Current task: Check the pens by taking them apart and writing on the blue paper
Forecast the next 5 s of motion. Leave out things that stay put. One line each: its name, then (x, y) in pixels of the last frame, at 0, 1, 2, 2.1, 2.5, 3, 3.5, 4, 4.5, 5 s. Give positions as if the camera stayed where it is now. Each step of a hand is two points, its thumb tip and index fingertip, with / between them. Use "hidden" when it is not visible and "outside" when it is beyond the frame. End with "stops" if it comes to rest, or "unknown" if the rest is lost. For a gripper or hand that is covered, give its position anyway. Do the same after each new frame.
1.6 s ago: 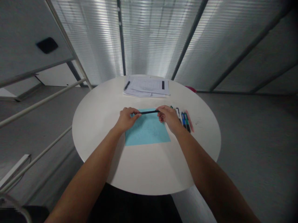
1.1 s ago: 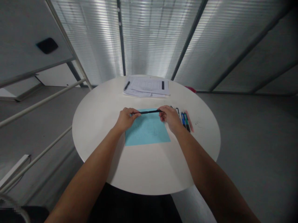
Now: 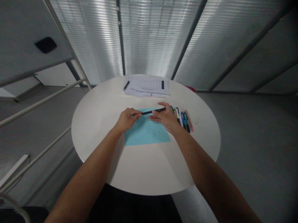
black pen barrel: (153, 111) (165, 109) (163, 110) (162, 110) (165, 109) (164, 106) (157, 108) (152, 113) stops
thin ink refill: hidden (141, 110) (140, 110) (140, 110) (141, 110) (140, 111) (141, 112) (143, 114) (144, 115) (147, 112)
left hand: (140, 115)/(142, 114) (135, 112)/(136, 113) (135, 112)/(136, 113) (135, 112)/(136, 113) (135, 113)/(136, 114) (135, 112)/(136, 113) (135, 113)/(137, 114) (136, 114)/(138, 114) (138, 114)/(140, 113) (135, 113)/(136, 113)
right hand: (152, 112)/(159, 104) (165, 108)/(173, 100) (164, 111)/(168, 97) (163, 111)/(165, 97) (163, 112)/(162, 98) (164, 106)/(169, 98) (161, 109)/(161, 108) (160, 113)/(157, 109) (151, 117)/(149, 116) (154, 115)/(154, 116)

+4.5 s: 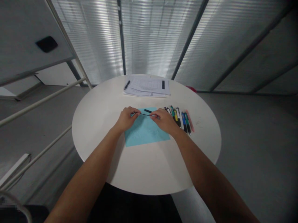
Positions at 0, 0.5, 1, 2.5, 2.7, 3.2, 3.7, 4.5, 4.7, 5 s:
black pen barrel: (149, 111) (149, 111) (149, 111) (155, 111) (157, 104) (159, 108) (154, 117) stops
short black pen end section: (133, 113) (132, 113) (125, 110) (122, 109) (122, 110) (125, 110) (125, 110) (127, 111) (129, 112) (134, 113)
left hand: (139, 113)/(140, 113) (135, 113)/(137, 112) (128, 109)/(131, 107) (124, 110)/(128, 108) (124, 110)/(128, 108) (128, 110)/(132, 109) (127, 109)/(131, 109) (130, 111)/(134, 111) (132, 111)/(136, 111) (140, 115)/(141, 113)
right hand: (152, 117)/(150, 115) (155, 115)/(155, 116) (157, 113)/(155, 112) (159, 114)/(157, 111) (160, 111)/(158, 106) (161, 113)/(160, 110) (156, 117)/(153, 116) (156, 114)/(152, 112) (152, 114)/(153, 113) (149, 116)/(152, 114)

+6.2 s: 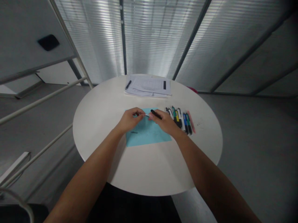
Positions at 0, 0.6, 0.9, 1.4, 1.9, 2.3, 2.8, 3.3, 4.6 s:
black pen barrel: (156, 115) (150, 115) (152, 117) (152, 117) (152, 116) (152, 115) (158, 107) (157, 116) (157, 110)
thin ink refill: (148, 116) (148, 116) (148, 116) (148, 116) (148, 116) (148, 116) (148, 116) (149, 117) (151, 106)
left hand: (145, 116)/(145, 116) (141, 110)/(141, 110) (141, 110)/(141, 110) (144, 113)/(143, 112) (145, 114)/(143, 113) (144, 114)/(145, 113) (138, 112)/(141, 109) (136, 111)/(139, 110) (142, 109)/(143, 107)
right hand: (150, 116)/(149, 117) (151, 117)/(146, 111) (151, 117)/(146, 112) (151, 118)/(146, 112) (151, 117)/(145, 113) (151, 116)/(146, 112) (158, 110)/(156, 108) (155, 117)/(156, 118) (156, 112)/(154, 112)

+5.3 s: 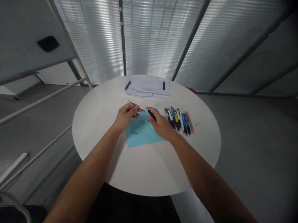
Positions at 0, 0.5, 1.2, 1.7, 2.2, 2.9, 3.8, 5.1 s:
black pen barrel: (152, 115) (152, 117) (158, 109) (157, 109) (156, 112) (155, 115) (154, 118) (152, 120)
short black pen end section: hidden (128, 110) (131, 114) (134, 119) (135, 119) (133, 125) (134, 117) hidden
thin ink refill: (136, 106) (135, 106) (156, 105) (154, 106) (153, 108) (151, 112) (148, 115) (146, 116)
small pen spring: (135, 133) (135, 133) (135, 133) (135, 133) (135, 133) (135, 133) hidden (143, 115)
left hand: (139, 106)/(137, 109) (139, 107)/(137, 108) (139, 114)/(140, 114) (137, 121)/(138, 121) (137, 120)/(139, 120) (136, 131)/(136, 130) (142, 119)/(141, 120) (142, 111)/(140, 113)
right hand: (151, 118)/(147, 108) (148, 118)/(145, 115) (156, 111)/(154, 110) (155, 111)/(154, 110) (154, 112)/(152, 112) (151, 115)/(151, 116) (149, 118)/(148, 118) (148, 120)/(147, 120)

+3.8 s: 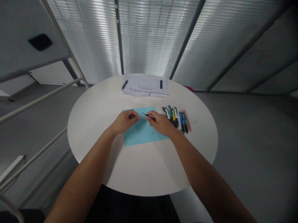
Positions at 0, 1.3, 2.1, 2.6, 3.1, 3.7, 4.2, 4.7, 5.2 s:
left hand: (139, 118)/(138, 120) (139, 111)/(137, 112) (139, 111)/(137, 113) (139, 112)/(137, 113) (139, 112)/(137, 112) (139, 112)/(138, 114) (142, 114)/(140, 116) (143, 118)/(142, 117) (142, 119)/(142, 117)

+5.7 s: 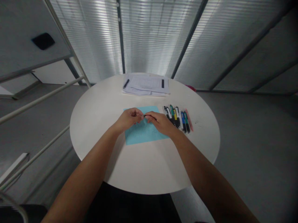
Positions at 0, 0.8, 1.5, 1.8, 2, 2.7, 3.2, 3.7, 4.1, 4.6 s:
left hand: (143, 118)/(142, 116) (130, 115)/(130, 111) (142, 113)/(143, 112) (141, 114)/(143, 112) (142, 115)/(144, 114) (142, 117)/(143, 117) stops
right hand: (147, 118)/(143, 118) (150, 114)/(146, 118) (149, 116)/(143, 114) (149, 115)/(144, 112) (149, 116)/(146, 112) (148, 119)/(147, 117) (148, 118)/(148, 118) (150, 120)/(147, 118) (149, 120)/(147, 114) (148, 121)/(149, 115)

